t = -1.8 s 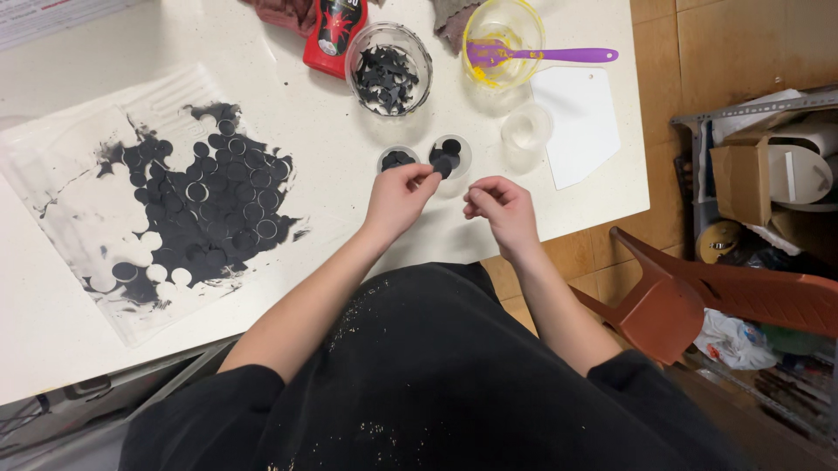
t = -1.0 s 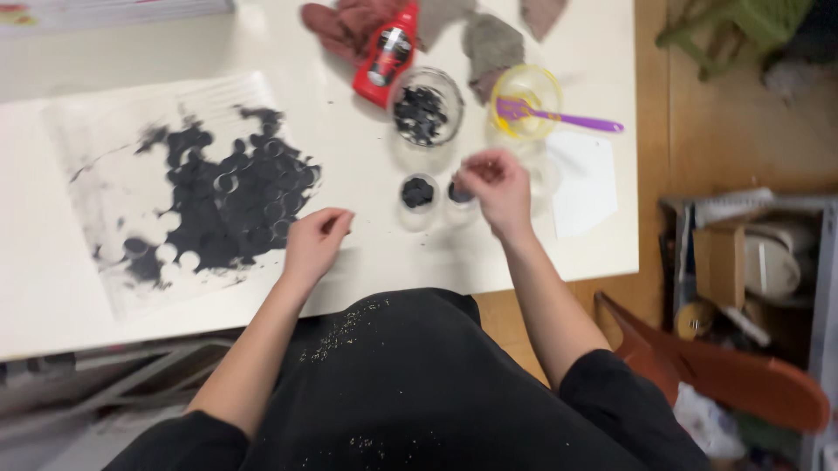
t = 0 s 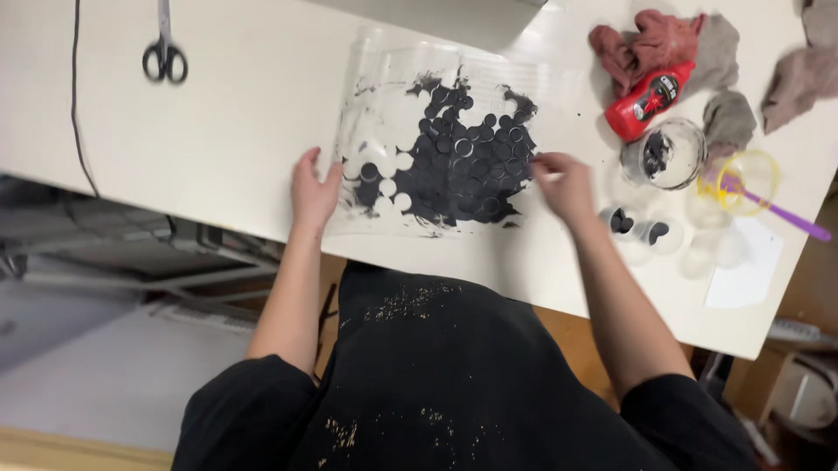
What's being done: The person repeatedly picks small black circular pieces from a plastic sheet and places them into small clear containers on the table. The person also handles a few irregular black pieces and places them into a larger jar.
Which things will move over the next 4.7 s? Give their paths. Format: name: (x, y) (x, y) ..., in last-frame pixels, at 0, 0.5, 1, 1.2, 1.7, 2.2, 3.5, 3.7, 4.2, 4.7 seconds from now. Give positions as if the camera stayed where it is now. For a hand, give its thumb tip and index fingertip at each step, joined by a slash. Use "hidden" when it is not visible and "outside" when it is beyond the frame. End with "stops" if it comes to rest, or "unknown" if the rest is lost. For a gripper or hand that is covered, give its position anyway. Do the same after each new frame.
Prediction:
clear plastic sheet with black coating: (445, 141) (445, 142) (447, 126) (447, 126) (447, 126) (447, 126) (452, 118) (445, 117) stops
small black disc: hidden (453, 139) (454, 146) (444, 179) (458, 195) (611, 211) hidden hidden hidden hidden
small black disc: (369, 171) (369, 171) (369, 171) (369, 171) (369, 171) (369, 171) (369, 171) (397, 148) hidden hidden
left hand: (339, 163)/(315, 146) (360, 162)/(351, 145) (372, 147)/(368, 129) (430, 175)/(435, 171) (451, 192)/(453, 189) (356, 149)/(344, 124) (375, 148)/(378, 138) (378, 152)/(381, 140) (373, 155)/(370, 144) (356, 159)/(345, 144)
right hand: (538, 165)/(537, 159) (443, 152)/(456, 128) (458, 146)/(456, 148) (457, 181)/(451, 184) (473, 201)/(467, 192) (619, 216)/(617, 214) (417, 171)/(419, 160) (402, 150)/(404, 145) (498, 169)/(497, 167) (676, 224)/(676, 222)

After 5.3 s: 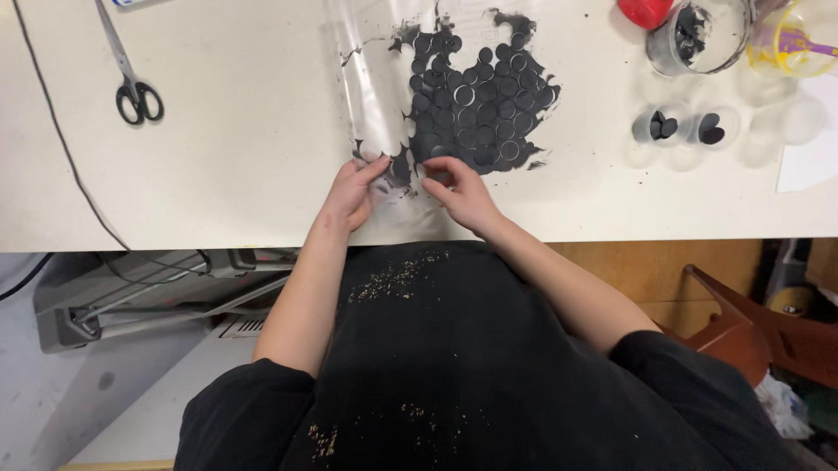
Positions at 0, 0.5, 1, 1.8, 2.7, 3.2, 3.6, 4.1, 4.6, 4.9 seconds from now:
clear plastic sheet with black coating: (452, 94) (448, 95) (423, 98) (424, 101) (434, 102) (407, 106) (418, 105) (411, 97) stops
small black disc: hidden (423, 174) (457, 157) (535, 144) hidden hidden hidden hidden hidden hidden
irregular black scrap: hidden hidden hidden hidden hidden (375, 168) (397, 167) (653, 40) hidden hidden
left hand: (384, 160)/(390, 158) (405, 168)/(402, 168) (364, 167)/(361, 165) (348, 164)/(315, 143) (368, 169)/(367, 157) (360, 167)/(366, 151) (377, 168)/(381, 150) (344, 170)/(341, 155) (343, 185)/(351, 175) (364, 180)/(367, 169)
right hand: (426, 184)/(426, 166) (423, 178)/(424, 170) (463, 152)/(449, 151) (547, 144)/(531, 137) (464, 165)/(455, 163) (378, 170)/(393, 148) (402, 167)/(406, 157) (655, 55)/(649, 56) (420, 169)/(415, 158) (373, 189)/(382, 165)

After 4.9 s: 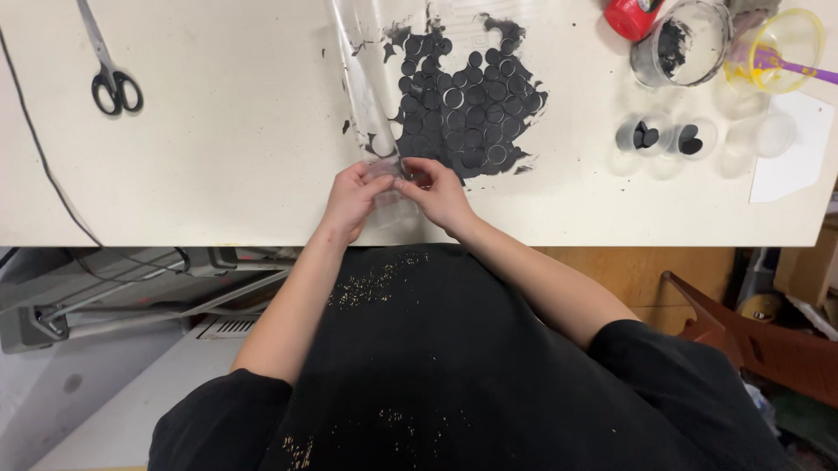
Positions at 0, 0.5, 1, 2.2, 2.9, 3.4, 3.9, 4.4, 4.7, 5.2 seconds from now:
clear plastic sheet with black coating: (448, 102) (440, 102) (421, 105) (440, 97) (434, 104) (439, 102) (408, 111) (407, 115) (416, 110) (446, 101)
irregular black scrap: hidden hidden hidden hidden hidden (404, 149) (640, 58) hidden hidden hidden
left hand: (388, 177)/(391, 166) (391, 184)/(391, 169) (364, 186)/(360, 170) (359, 164)/(361, 140) (390, 175)/(381, 147) (396, 176)/(385, 145) (326, 181)/(317, 162) (321, 184)/(307, 167) (330, 178)/(314, 161) (362, 169)/(360, 142)
right hand: (397, 185)/(405, 162) (400, 183)/(405, 178) (592, 77)/(588, 78) (388, 168)/(387, 148) (385, 159)/(389, 144) (403, 154)/(400, 152) (635, 63)/(629, 66) (681, 54)/(688, 64) (564, 89)/(567, 69) (384, 170)/(383, 152)

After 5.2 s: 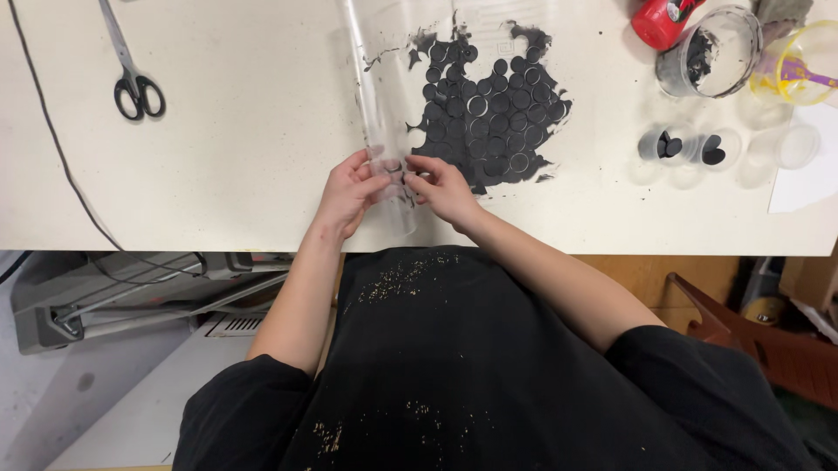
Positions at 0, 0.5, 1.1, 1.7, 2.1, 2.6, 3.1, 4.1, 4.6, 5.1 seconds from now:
clear plastic sheet with black coating: (471, 111) (482, 115) (465, 114) (432, 121) (439, 116) (428, 121) (431, 119) (423, 120) stops
small black disc: hidden hidden hidden hidden hidden (431, 175) (431, 184) (571, 207) (629, 199) (714, 115)
left hand: (385, 178)/(383, 150) (414, 185)/(412, 155) (401, 181)/(395, 152) (353, 194)/(337, 177) (374, 205)/(359, 187) (356, 186)/(354, 175) (338, 193)/(324, 173) (573, 212)/(570, 201) (612, 190)/(614, 190) (698, 119)/(685, 121)
right hand: (406, 178)/(405, 160) (424, 183)/(425, 174) (456, 164)/(455, 163) (709, 64)/(715, 62) (651, 83)/(660, 69) (422, 190)/(428, 159) (420, 184)/(425, 176) (590, 205)/(571, 216) (641, 208)/(631, 208) (722, 125)/(709, 132)

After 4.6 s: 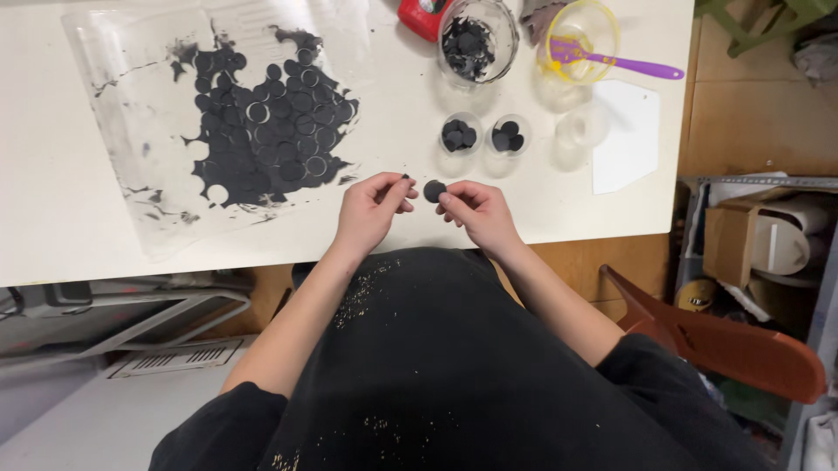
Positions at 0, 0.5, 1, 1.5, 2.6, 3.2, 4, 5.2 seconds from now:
small black disc: (435, 191) (509, 103) hidden hidden hidden hidden hidden hidden
small black disc: hidden hidden hidden hidden (328, 198) (384, 181) (495, 160) (533, 142)
left hand: (405, 183)/(414, 183) (472, 108)/(467, 110) (464, 83)/(476, 56) (324, 171)/(326, 166) (263, 189)/(270, 179) (275, 174)/(279, 162) (331, 195)/(329, 183) (504, 8)/outside
right hand: (445, 199)/(440, 200) (515, 112)/(511, 120) (504, 80)/(512, 67) (421, 152)/(421, 144) (330, 204)/(329, 189) (390, 186)/(391, 177) (506, 162)/(501, 157) (536, 149)/(541, 156)

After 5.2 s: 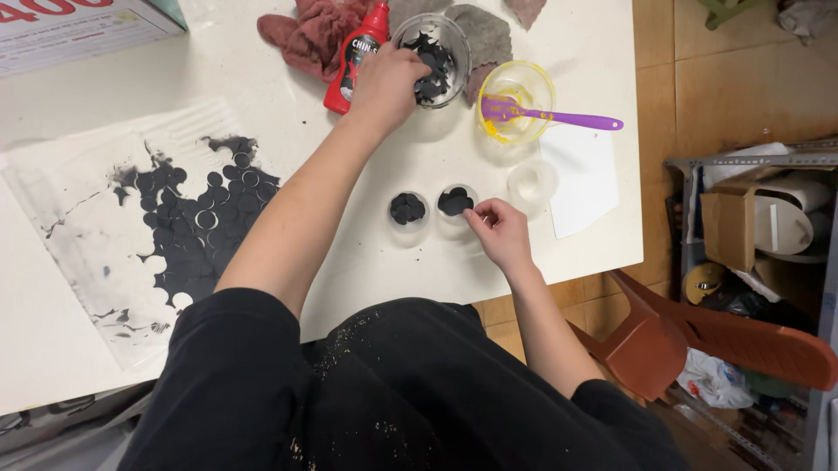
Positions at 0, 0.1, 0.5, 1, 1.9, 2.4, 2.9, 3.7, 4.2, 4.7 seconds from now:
clear plastic sheet with black coating: (164, 225) (164, 225) (164, 225) (171, 225) (184, 225) (187, 224) (184, 220) (191, 219) (198, 212) (183, 212)
small black disc: hidden hidden hidden hidden hidden hidden hidden hidden (285, 191) (333, 168)
left hand: (407, 83)/(428, 70) (408, 88)/(427, 69) (386, 166)/(396, 138) (166, 339)/(157, 326) (239, 279)/(239, 261) (235, 289)/(236, 271) (260, 227)/(255, 206) (320, 182)/(317, 172) (287, 214)/(292, 192) (334, 172)/(326, 156)
right hand: (466, 213)/(474, 217) (468, 213)/(475, 217) (451, 214)/(456, 214) (308, 247)/(332, 201) (306, 249)/(307, 233) (298, 275)/(307, 258) (349, 231)/(321, 224) (343, 239)/(329, 234) (342, 242)/(328, 238) (336, 243)/(321, 240)

